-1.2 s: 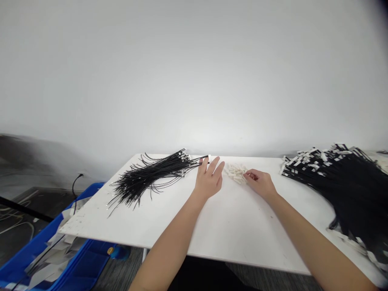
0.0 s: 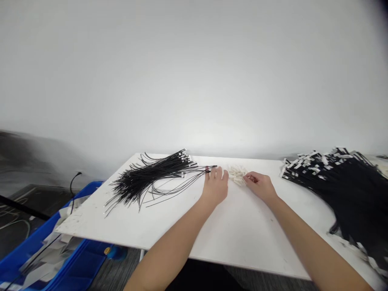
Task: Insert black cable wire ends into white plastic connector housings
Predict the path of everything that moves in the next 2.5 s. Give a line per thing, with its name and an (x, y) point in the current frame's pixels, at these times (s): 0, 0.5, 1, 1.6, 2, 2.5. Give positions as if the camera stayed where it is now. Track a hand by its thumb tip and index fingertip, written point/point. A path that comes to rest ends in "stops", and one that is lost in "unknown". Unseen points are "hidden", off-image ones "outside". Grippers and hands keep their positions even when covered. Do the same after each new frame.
black wire harness with white connector: (185, 183) (217, 190) (216, 199) (235, 207) (224, 217) (234, 218)
left hand: (227, 183)/(227, 172) (256, 215)/(268, 218) (257, 220)/(271, 222) (210, 167)/(204, 165) (221, 176)/(220, 167) (226, 181)/(228, 170)
right hand: (245, 178)/(246, 180) (245, 177)/(246, 179) (239, 190)/(226, 201) (238, 209)/(231, 211) (231, 192)/(228, 193) (233, 197)/(231, 197)

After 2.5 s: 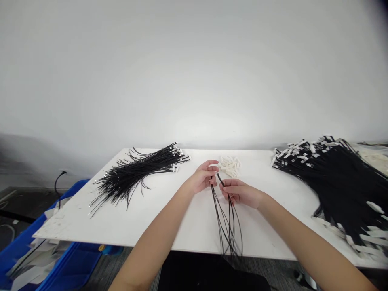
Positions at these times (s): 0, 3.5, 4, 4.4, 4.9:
black wire harness with white connector: (225, 210) (213, 214) stops
left hand: (217, 175)/(219, 163) (213, 175)/(214, 169) (209, 178)/(214, 168) (213, 177)/(215, 167) (213, 177)/(215, 168)

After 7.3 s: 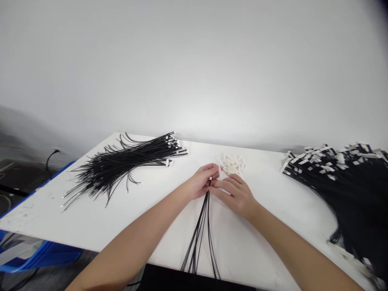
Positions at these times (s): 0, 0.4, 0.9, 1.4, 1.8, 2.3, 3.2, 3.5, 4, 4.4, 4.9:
black wire harness with white connector: (202, 220) (205, 220) (205, 222) (207, 220) (209, 219) stops
right hand: (218, 188)/(211, 190) (219, 189)/(212, 192) (218, 190)/(214, 192) (224, 189)/(220, 188) (263, 156)/(259, 157) (274, 155)/(274, 150) (243, 165)/(246, 165) (243, 166)/(246, 166) (245, 168)/(245, 169) (242, 170)/(243, 170) (239, 172)/(239, 172)

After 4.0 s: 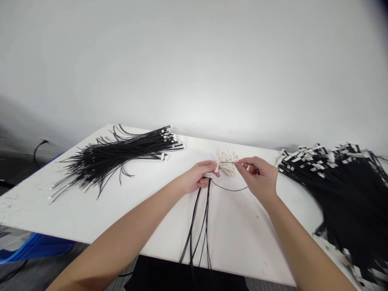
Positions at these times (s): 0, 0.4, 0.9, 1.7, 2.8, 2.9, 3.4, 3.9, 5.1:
right hand: (239, 164)/(240, 165) (237, 166)/(237, 166) (234, 167)/(234, 168) (234, 168)/(235, 164) (217, 186)/(216, 193) (218, 187)/(216, 192) (230, 178)/(229, 177) (288, 144)/(275, 143) (239, 168)/(241, 172)

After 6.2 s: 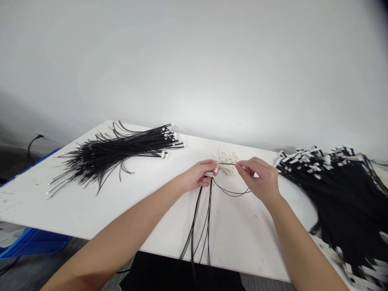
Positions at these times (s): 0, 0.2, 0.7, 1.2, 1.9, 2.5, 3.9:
right hand: (240, 169)/(238, 167) (238, 169)/(237, 168) (237, 169)/(235, 169) (233, 174)/(231, 173) (226, 181)/(224, 183) (221, 182)/(215, 186) (270, 153)/(270, 145)

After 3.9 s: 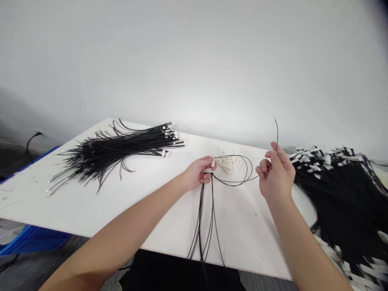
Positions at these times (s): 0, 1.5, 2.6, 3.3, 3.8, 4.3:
white plastic connector housing: (213, 162) (215, 164) (217, 169) (215, 167) stops
right hand: (271, 152)/(272, 144) (242, 167)/(239, 167) (231, 173)/(228, 170) (222, 183)/(217, 186) (223, 180)/(218, 184) (222, 181)/(220, 181)

